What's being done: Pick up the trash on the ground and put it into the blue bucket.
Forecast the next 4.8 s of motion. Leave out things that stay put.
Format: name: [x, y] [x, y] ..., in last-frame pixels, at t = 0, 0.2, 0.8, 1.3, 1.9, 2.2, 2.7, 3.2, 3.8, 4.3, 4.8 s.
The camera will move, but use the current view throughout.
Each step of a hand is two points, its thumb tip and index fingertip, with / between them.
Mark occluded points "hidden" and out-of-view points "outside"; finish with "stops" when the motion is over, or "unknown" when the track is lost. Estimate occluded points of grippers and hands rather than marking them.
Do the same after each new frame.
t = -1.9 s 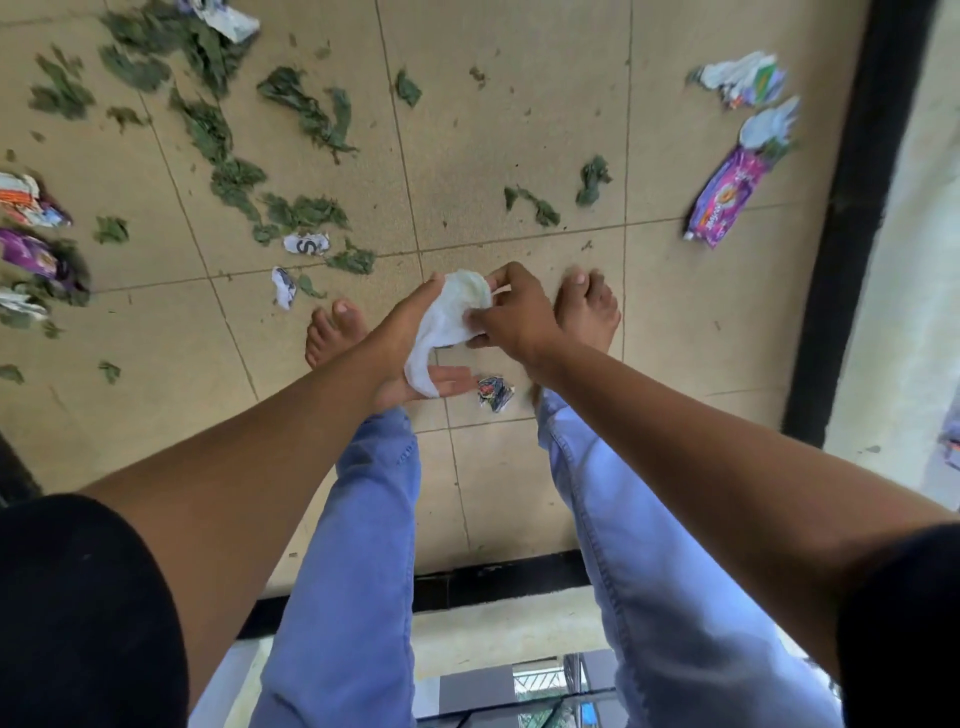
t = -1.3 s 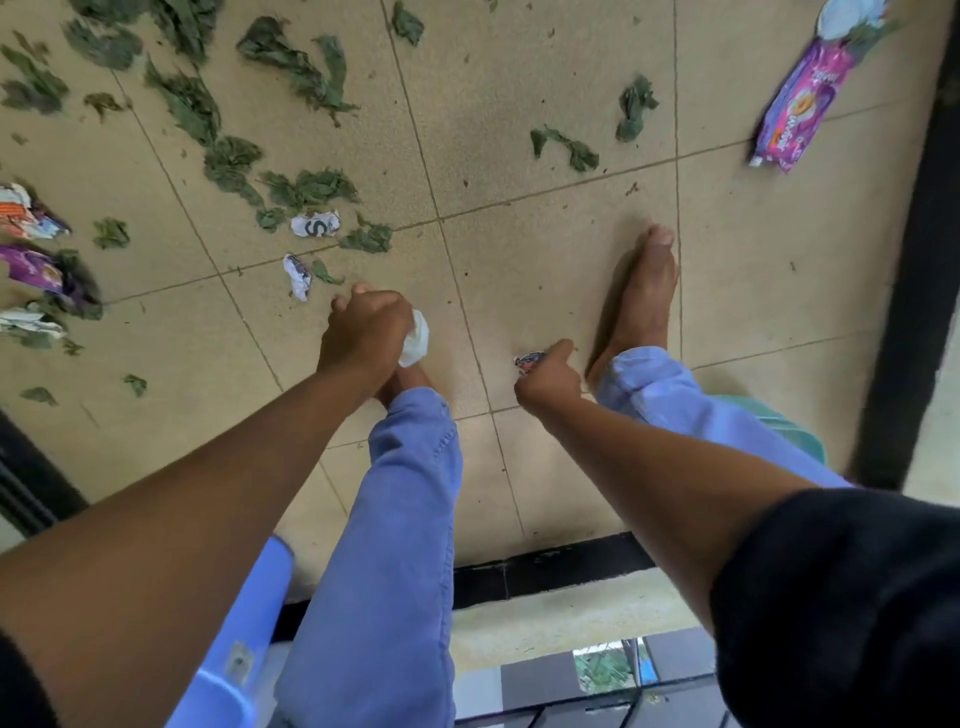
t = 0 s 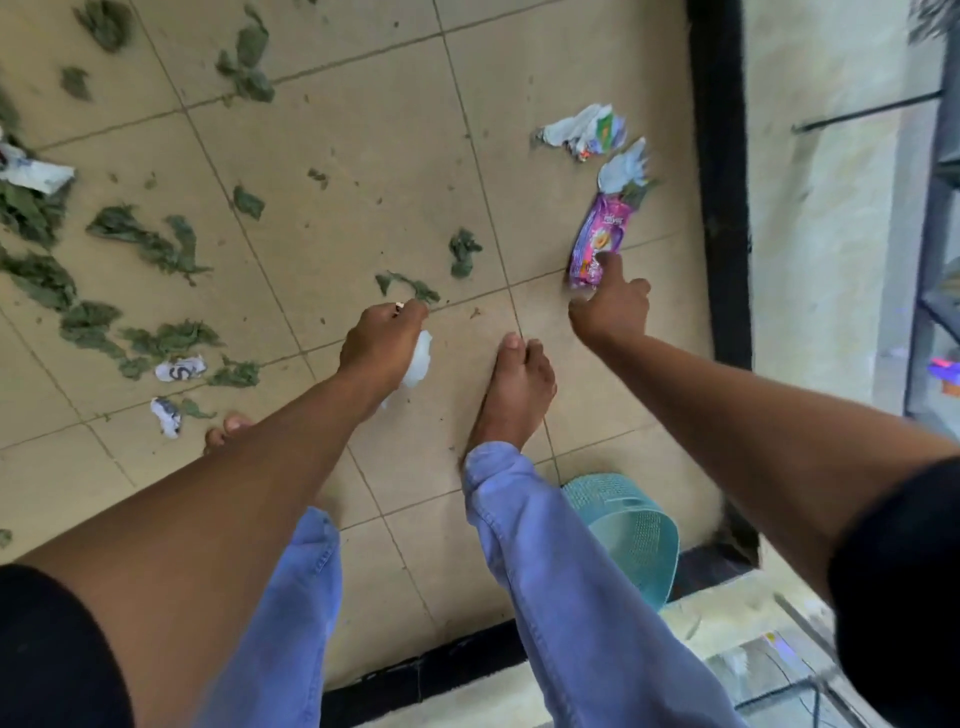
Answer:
white tissue: [417, 359] [425, 374] [488, 303] [518, 284] [455, 272] [476, 262] [478, 257] [419, 256] [368, 241] [196, 388] [51, 585]
small dark multicolored wrapper: [399, 308] [410, 324] hidden hidden hidden hidden hidden hidden hidden hidden hidden
pink-purple plastic packet: [598, 240] [598, 242] [539, 255] [535, 263] [459, 252] [484, 239] [496, 222] [429, 228] [364, 205] [183, 344] [36, 538]
pale blue-white paper scrap: [622, 168] [622, 168] [622, 168] [622, 168] [621, 170] [634, 142] [528, 207] [455, 205] hidden hidden hidden
crumpled white wrapper with green print: [583, 131] [583, 131] [583, 131] [583, 131] [583, 131] [583, 131] [583, 131] [558, 152] [411, 167] [204, 323] hidden
left hand: [419, 306]/[421, 342] [433, 326]/[428, 354] [507, 245]/[507, 271] [586, 146]/[547, 224] [489, 230]/[483, 235] [519, 197]/[521, 216] [551, 172]/[532, 201] [467, 178]/[460, 207] [378, 159]/[410, 140] [156, 273]/[157, 306] [2, 489]/[24, 507]
right hand: [582, 304]/[600, 263] [579, 291]/[585, 271] [563, 290]/[571, 268] [574, 255]/[555, 230] [641, 159]/[653, 158] [661, 144]/[668, 141] [563, 197]/[554, 188] [567, 153]/[581, 127] [431, 158]/[430, 168] [248, 274]/[211, 278] [108, 374]/[107, 391]

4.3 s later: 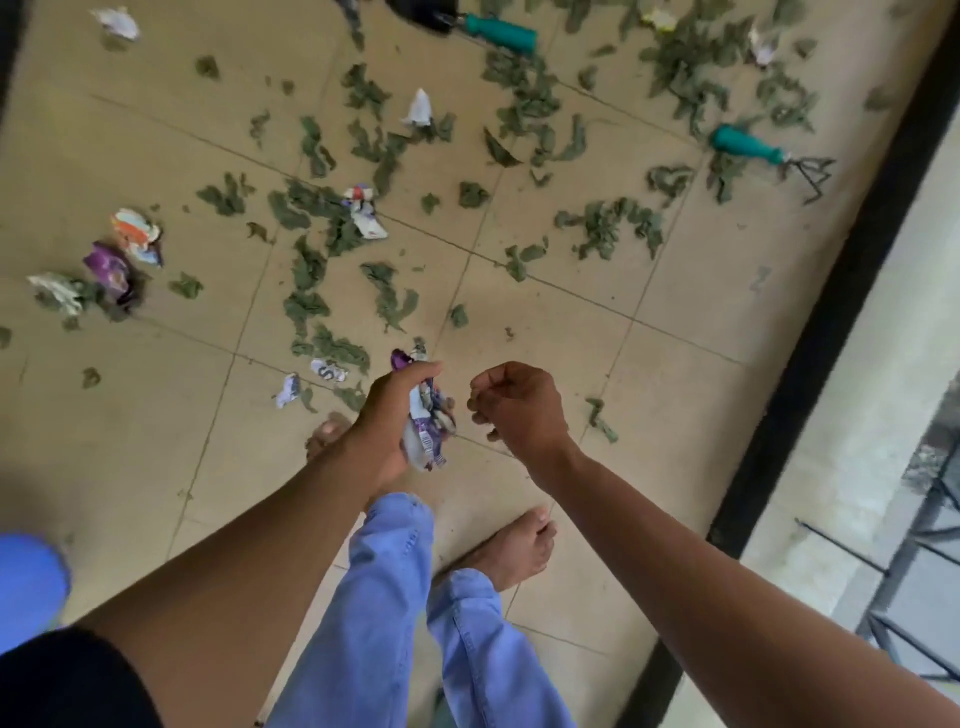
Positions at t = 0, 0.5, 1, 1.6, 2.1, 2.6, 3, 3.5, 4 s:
white tissue: [414, 443] [226, 489] [266, 483] [297, 482] [267, 470] [257, 494] [244, 462] [155, 442] [150, 441]
pink-purple plastic packet: [418, 410] [226, 449] [256, 451] [283, 456] [249, 444] [242, 469] [224, 446] [128, 419] [128, 421]
white paper scrap with letter S: [329, 369] [329, 369] [326, 366] [331, 361] [285, 414] hidden hidden hidden hidden
small white and purple paper scrap: [288, 390] [288, 390] [288, 390] [288, 390] [288, 390] [285, 400] [218, 390] hidden hidden
left hand: [443, 370]/[436, 391] [253, 410]/[256, 430] [263, 411]/[268, 428] [278, 421]/[293, 426] [242, 407]/[246, 415] [242, 438]/[238, 447] [212, 420]/[215, 408] [122, 383]/[124, 386] [127, 390]/[124, 395]
right hand: [489, 407]/[475, 399] [354, 386]/[340, 392] [301, 373]/[298, 363] [304, 369]/[301, 365] [243, 410]/[236, 410] [282, 397]/[270, 387] [208, 395]/[207, 395] [114, 349]/[107, 361] [119, 300]/[98, 290]

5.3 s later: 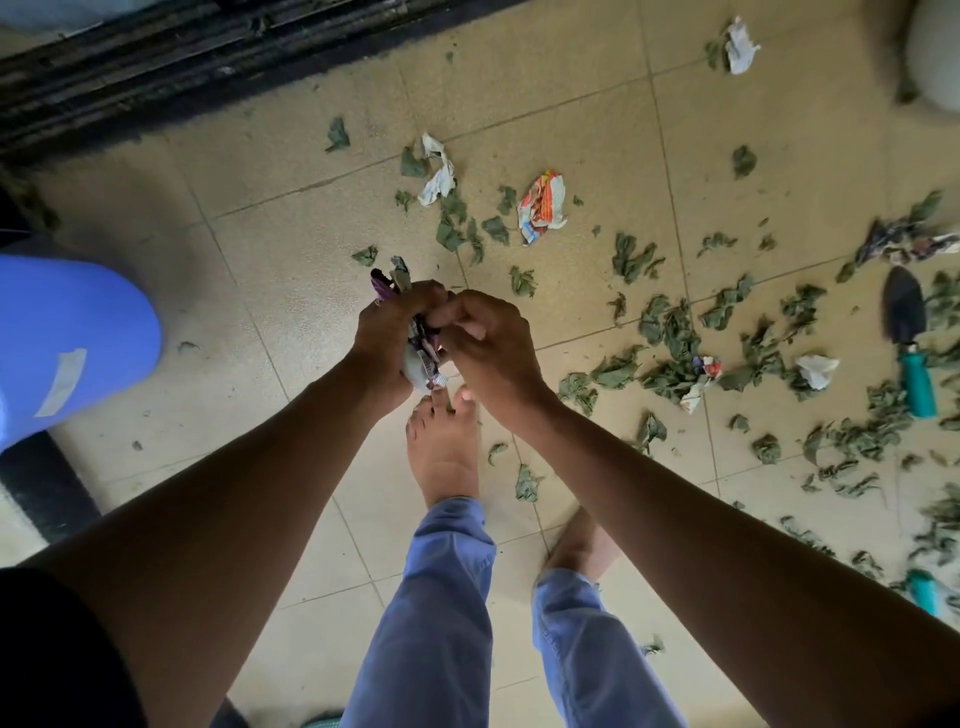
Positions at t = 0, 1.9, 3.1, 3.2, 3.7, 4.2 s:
white tissue: [414, 369] [394, 370] [485, 448] [502, 458] [572, 488] [577, 493]
orange and white wrapper: [542, 206] [404, 295] [469, 338] [482, 345] [557, 373] [556, 385]
twisted white paper: [437, 170] [437, 170] [510, 396] [526, 409] hidden hidden
white and red paper scrap: [698, 389] [698, 389] [698, 389] [698, 389] [698, 389] [714, 413]
left hand: [449, 297]/[441, 303] [434, 374]/[427, 364] [538, 371]/[526, 378] [541, 399]/[537, 399] [623, 440]/[609, 437] [624, 448]/[611, 441]
right hand: [449, 334]/[433, 328] [456, 241]/[446, 224] [522, 391]/[528, 394] [543, 410]/[539, 414] [693, 414]/[698, 420] [696, 411]/[705, 429]

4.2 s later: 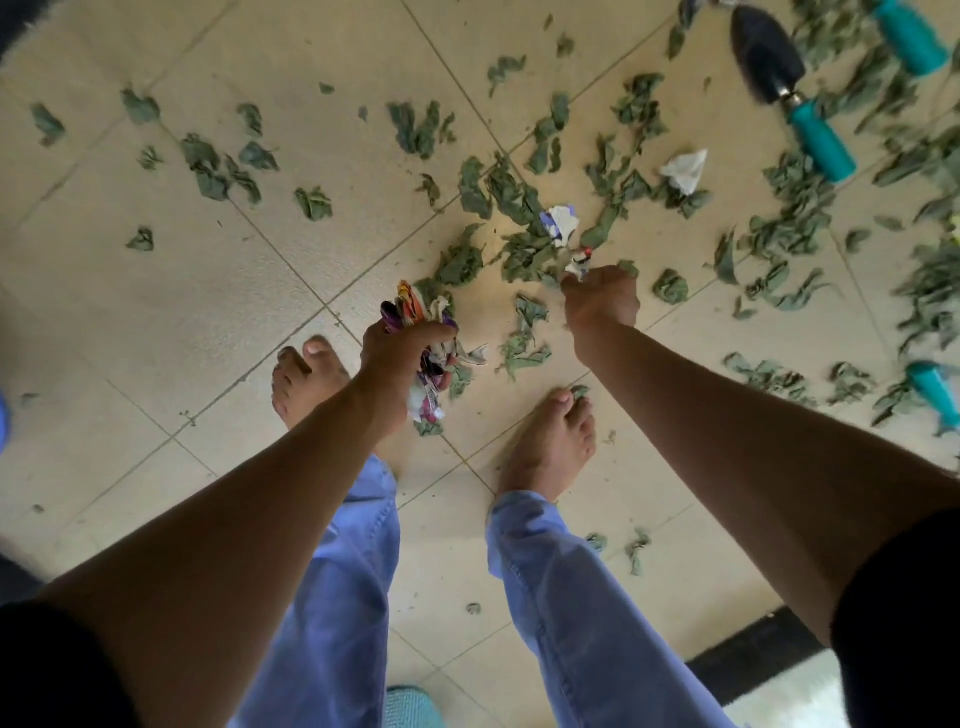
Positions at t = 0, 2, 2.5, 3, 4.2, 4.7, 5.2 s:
white tissue: [418, 402] [428, 343] [409, 273] [422, 195] [580, 218] [714, 126] [645, 102]
orange and white wrapper: [410, 303] [443, 225] [443, 74] outside [595, 92] outside outside
white and red paper scrap: [578, 266] [480, 270] [505, 149] hidden hidden hidden hidden
white and blue paper scrap: [559, 224] [576, 232] [605, 226] [507, 165] hidden hidden hidden
crumpled white paper wad: [684, 171] [684, 171] [684, 171] [684, 171] [710, 173] [750, 87] [668, 78]
left hand: [454, 335]/[443, 335] [487, 282]/[491, 279] [520, 228]/[507, 247] outside/[567, 61] [642, 160]/[632, 158] [776, 34]/[804, 43] [712, 40]/[700, 35]
right hand: [558, 272]/[573, 288] [610, 228]/[597, 219] [637, 234]/[648, 211] [516, 155]/[529, 135] [753, 151]/[735, 151] [797, 78]/[804, 54] [792, 15]/[767, 2]

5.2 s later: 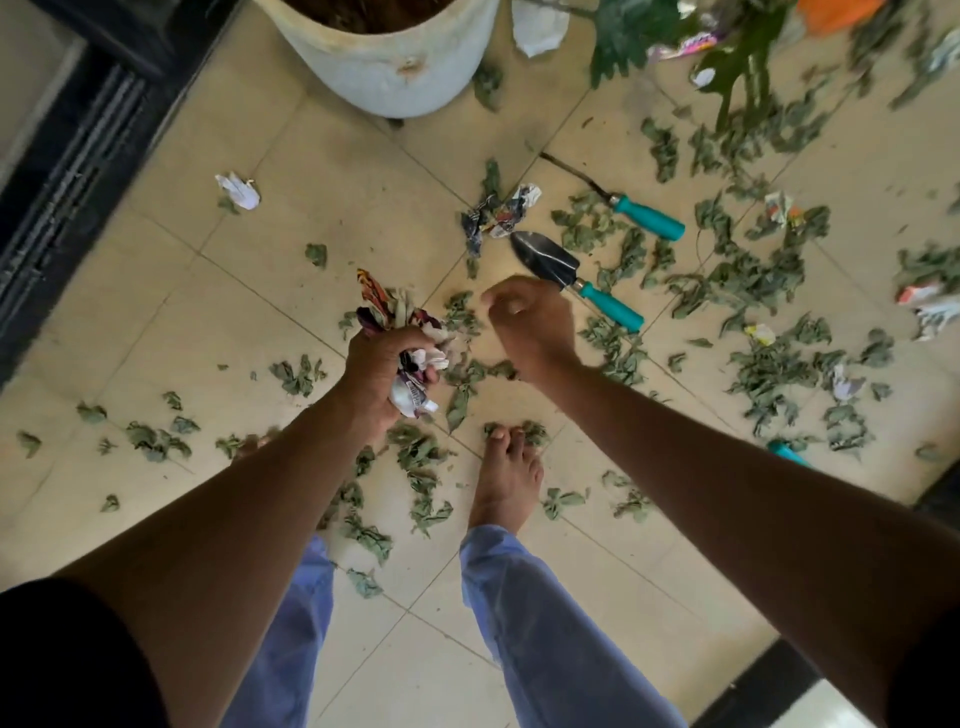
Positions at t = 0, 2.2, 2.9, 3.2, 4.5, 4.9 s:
white tissue: [403, 398] hidden hidden [309, 422] [206, 606] [128, 656]
orange and white wrapper: [374, 296] hidden hidden [126, 336] outside outside
crumpled dark printed wrapper: [499, 215] hidden hidden [274, 366] outside outside
crumpled white paper scrap: [237, 191] [237, 191] [284, 242] [210, 296] outside outside
right hand: [500, 302]/[480, 298] [194, 325]/[160, 329] [284, 253]/[281, 229] [203, 314]/[185, 284] outside outside

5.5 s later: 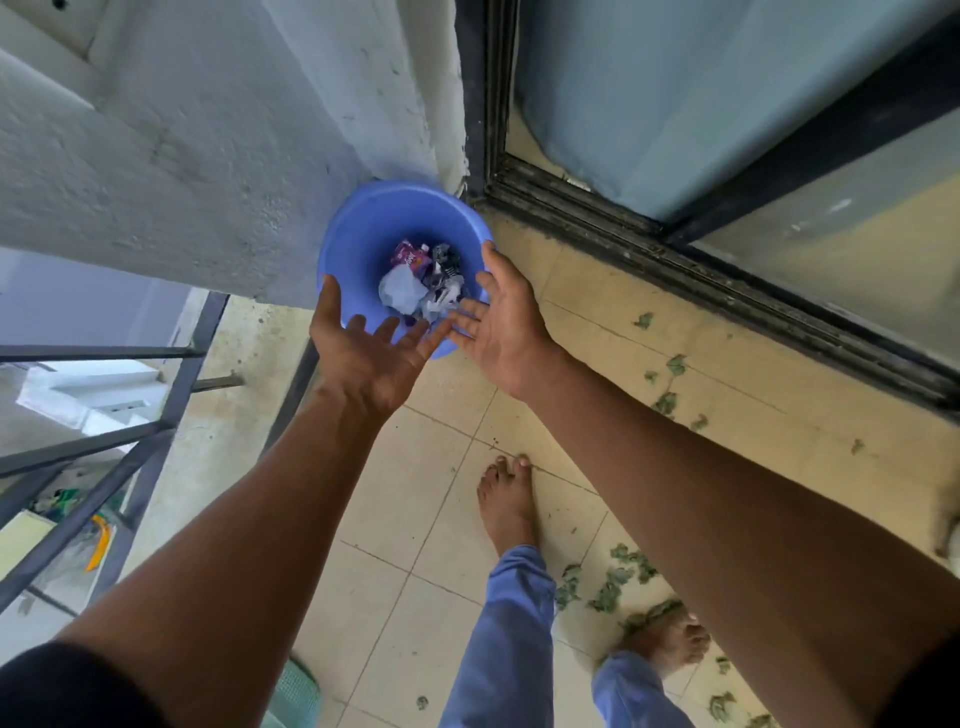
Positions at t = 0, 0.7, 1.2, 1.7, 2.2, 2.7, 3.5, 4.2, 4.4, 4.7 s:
left hand: [342, 264]/[377, 288] [558, 470]/[569, 470] [741, 713]/[743, 717] outside outside outside outside outside outside outside
right hand: [485, 253]/[474, 268] [617, 470]/[604, 470] outside outside outside outside outside outside outside outside

